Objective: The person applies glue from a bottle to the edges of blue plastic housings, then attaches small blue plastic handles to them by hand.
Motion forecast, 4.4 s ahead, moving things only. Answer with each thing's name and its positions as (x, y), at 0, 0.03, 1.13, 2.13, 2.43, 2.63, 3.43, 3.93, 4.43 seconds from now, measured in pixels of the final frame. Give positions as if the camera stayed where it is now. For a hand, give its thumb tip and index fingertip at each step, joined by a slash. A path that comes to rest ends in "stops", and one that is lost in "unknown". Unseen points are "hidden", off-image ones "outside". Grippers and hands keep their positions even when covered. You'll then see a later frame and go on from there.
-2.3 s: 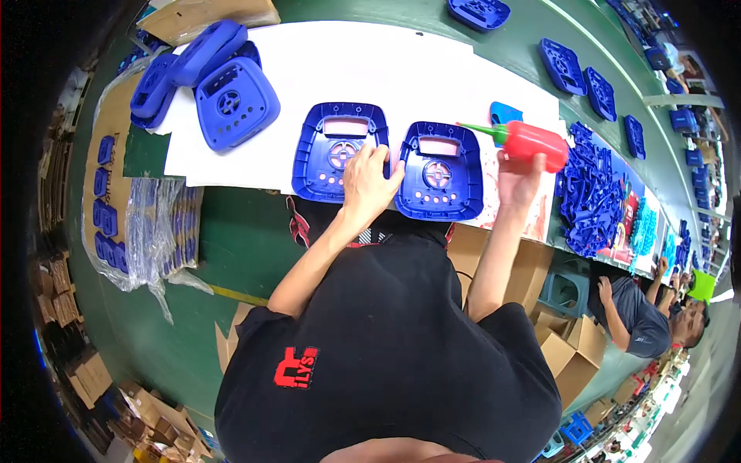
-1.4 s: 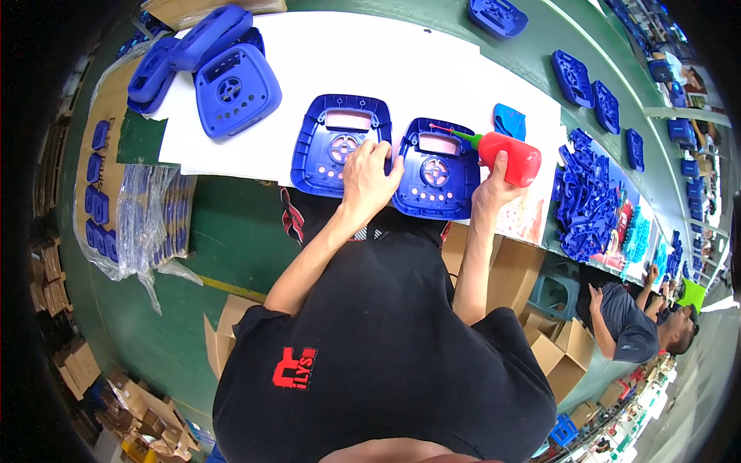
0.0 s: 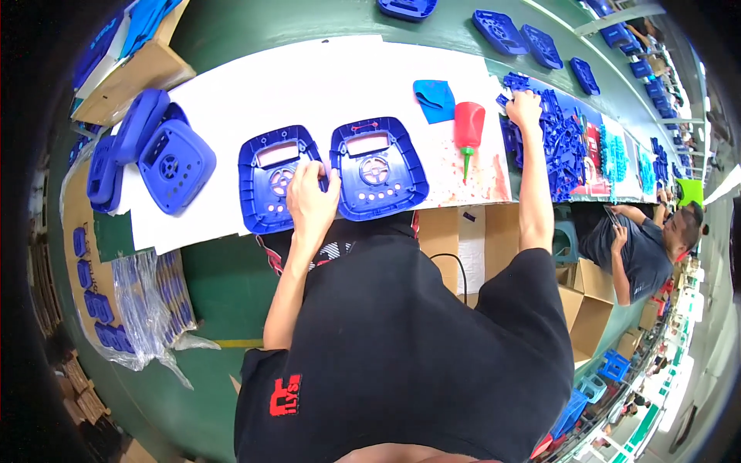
red glue bottle with green nozzle: (468, 127) (468, 127) (468, 127) (468, 127) (465, 127) (474, 121) (428, 142) (419, 144) (442, 148)
blue plastic housing: (376, 168) (376, 168) (367, 174) (342, 26) (365, 7) stops
blue plastic housing: (280, 179) (280, 179) (280, 179) (292, 179) (315, 177) (345, 183) (372, 196) stops
small blue plastic handle: (505, 101) (504, 100) (352, 132) hidden hidden hidden hidden hidden hidden
left hand: (331, 174)/(321, 178) (332, 174)/(322, 177) (334, 175)/(322, 179) (336, 179)/(335, 182) (275, 160)/(270, 158) (304, 158)/(297, 156) (333, 174)/(329, 169) stops
right hand: (509, 99)/(513, 96) (508, 101)/(511, 97) (375, 142)/(357, 121) (418, 31)/(416, 43) (448, 102)/(479, 110) (461, 120)/(479, 129) (425, 142)/(426, 128) (413, 143)/(419, 131) (438, 142)/(438, 138)

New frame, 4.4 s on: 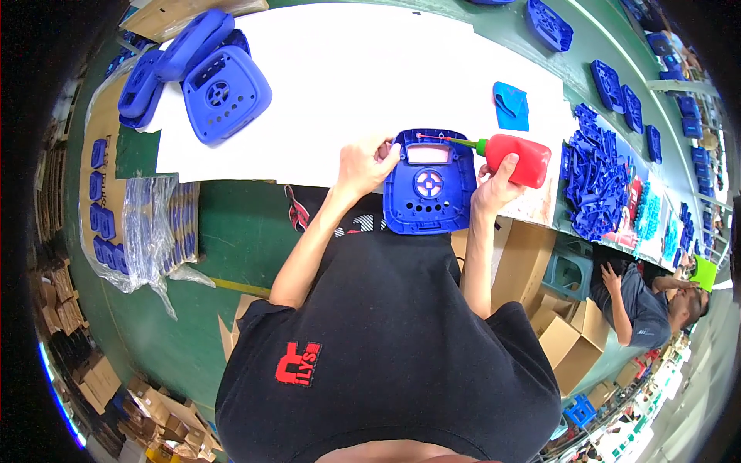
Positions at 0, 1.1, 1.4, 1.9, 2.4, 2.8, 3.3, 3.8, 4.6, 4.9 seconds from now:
blue plastic housing: (428, 181) (433, 182) (435, 184) (433, 184) (426, 184) (425, 184) (423, 184) (426, 190) (424, 194) (439, 76)
small blue plastic handle: hidden hidden hidden (577, 141) (515, 103) (418, 140) (416, 139) (418, 143) (428, 145) (485, 73)
left hand: (399, 147)/(393, 141) (397, 146)/(390, 142) (392, 147)/(387, 143) (394, 146)/(390, 142) (397, 147)/(393, 142) (398, 146)/(395, 141) (398, 146)/(394, 141) (409, 149)/(412, 127) (420, 144)/(418, 131) (295, 82)/(291, 78)
right hand: (513, 152)/(511, 147) (524, 148)/(501, 140) (526, 144)/(524, 153) (581, 150)/(570, 130) (530, 113)/(532, 98) (442, 143)/(440, 129) (446, 144)/(442, 133) (441, 148)/(438, 136) (439, 151)/(437, 133) (467, 81)/(477, 75)

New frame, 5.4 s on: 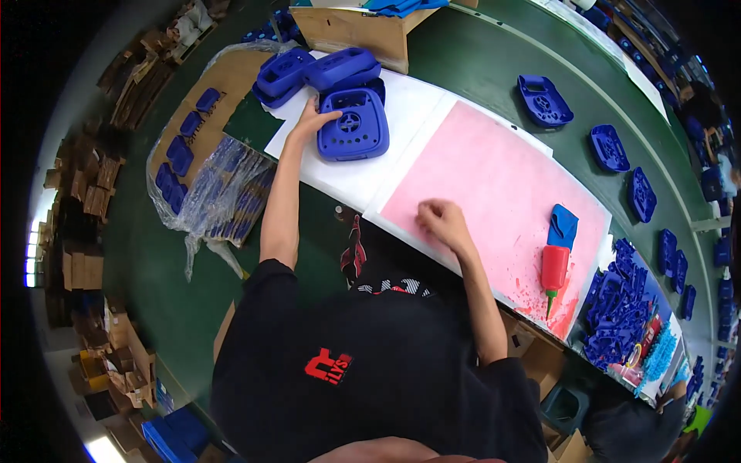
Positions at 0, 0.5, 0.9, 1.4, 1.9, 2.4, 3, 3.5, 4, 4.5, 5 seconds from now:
red glue bottle with green nozzle: (555, 269) (555, 269) (555, 269) (555, 269) (555, 269) (557, 260) (592, 268) (537, 244) (536, 245) (541, 253) (539, 254)
blue plastic housing: (352, 123) (385, 147) (463, 228) (503, 237) (490, 242) (467, 267) stops
blue plastic housing: (375, 89) (380, 106) (448, 172) (442, 170) (410, 165) stops
left hand: (341, 115)/(315, 98) (370, 141)/(354, 121) (412, 149)/(415, 162) (410, 169)/(411, 184) (436, 214)/(435, 219) (456, 233)/(463, 218) (456, 225)/(462, 214) stops
right hand: (422, 204)/(419, 207) (402, 128)/(417, 120) (490, 209)/(500, 191) (513, 252)/(539, 228) (456, 246)/(468, 221) (550, 242)/(567, 255) (614, 277)/(602, 243) (573, 259)/(557, 225) (570, 259)/(555, 230) (576, 285)/(557, 236) (575, 278)/(557, 237)

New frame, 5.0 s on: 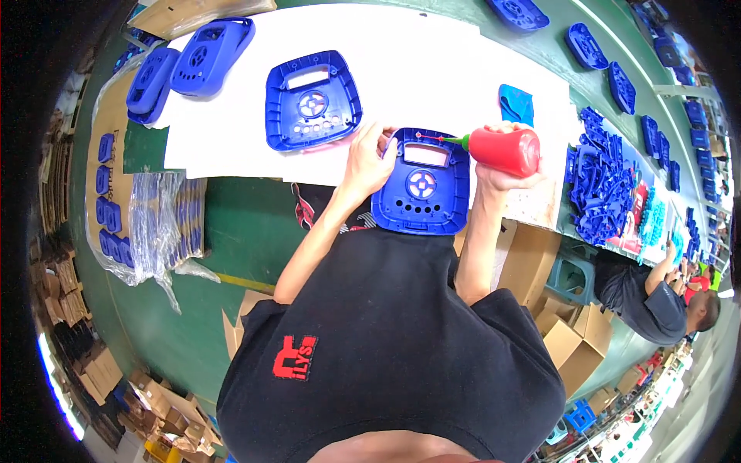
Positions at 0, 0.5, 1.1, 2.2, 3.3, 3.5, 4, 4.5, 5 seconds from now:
red glue bottle with green nozzle: (502, 150) (510, 150) (529, 145) (545, 158) stops
small blue plastic handle: hidden hidden hidden (467, 137) (433, 124) (436, 124) (431, 132) (425, 133) (426, 136)
left hand: (394, 143)/(394, 132) (388, 139)/(387, 129) (389, 136)/(388, 128) (418, 141)/(418, 111) (429, 128)/(430, 124) (417, 127)/(413, 101) (416, 139)/(419, 121) (409, 142)/(414, 123) (411, 146)/(415, 129)
right hand: (552, 169)/(517, 125) (540, 164)/(524, 135) (534, 130)/(538, 128) (471, 138)/(469, 117) (447, 140)/(450, 122) (450, 141)/(453, 126) (448, 147)/(452, 131) (441, 146)/(443, 133) (440, 149)/(440, 136)

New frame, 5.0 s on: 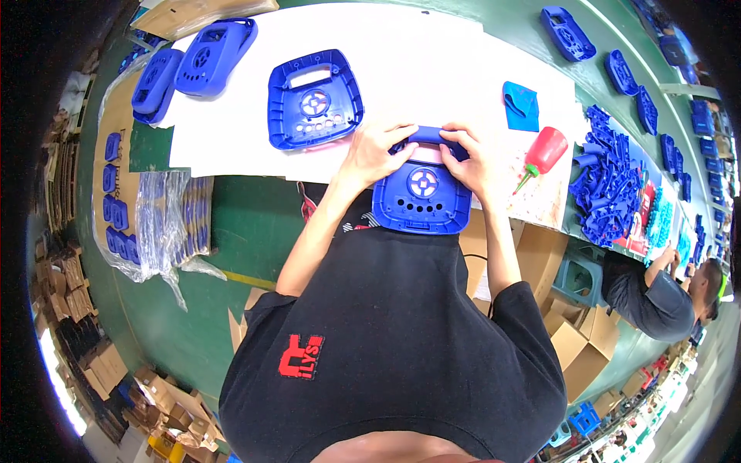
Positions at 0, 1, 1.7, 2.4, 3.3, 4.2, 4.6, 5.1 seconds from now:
red glue bottle with green nozzle: (545, 152) (545, 152) (552, 150) (490, 120) (479, 120) (478, 119) (490, 129) (498, 132)
blue plastic housing: (423, 182) (496, 66) (509, 5) stops
blue plastic housing: (315, 101) (315, 98) (395, 139) (421, 156) stops
small blue plastic handle: (427, 134) (523, 75) hidden hidden hidden hidden hidden hidden
left hand: (412, 145)/(417, 127) (327, 132)/(316, 112) (348, 149)/(344, 128) (381, 170)/(374, 138) stops
right hand: (442, 147)/(442, 134) (515, 92)/(528, 83) (555, 135)/(549, 142) (521, 129)/(507, 106) (505, 120)/(491, 118) (495, 116)/(492, 112) (495, 126)/(511, 121) (499, 129)/(519, 126)

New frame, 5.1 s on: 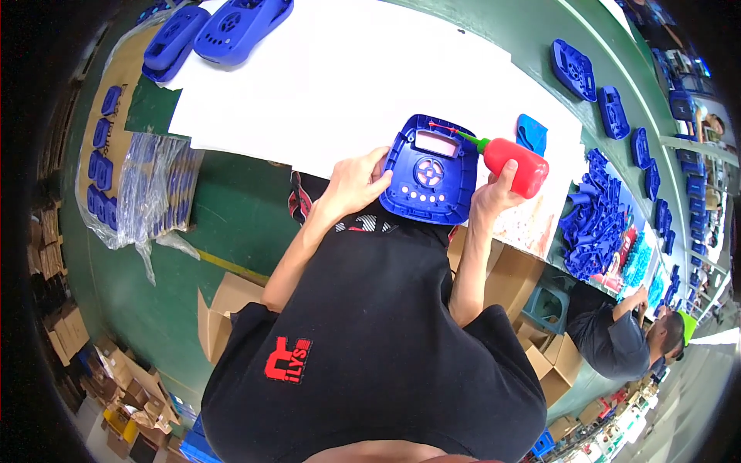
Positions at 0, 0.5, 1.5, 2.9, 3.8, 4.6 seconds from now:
red glue bottle with green nozzle: (514, 166) (509, 161) (543, 193) stops
blue plastic housing: (430, 170) (429, 170) hidden (426, 170) (523, 19) (523, 19)
blue plastic housing: (240, 27) (240, 27) (240, 27) (240, 27) (240, 27) (273, 21)
small blue plastic handle: hidden hidden (578, 182) (430, 124) hidden hidden
right hand: (512, 161)/(528, 160) (507, 154)/(519, 153) (586, 190)/(585, 180) (442, 134)/(442, 118) (490, 90)/(484, 97) (466, 211)/(456, 208)

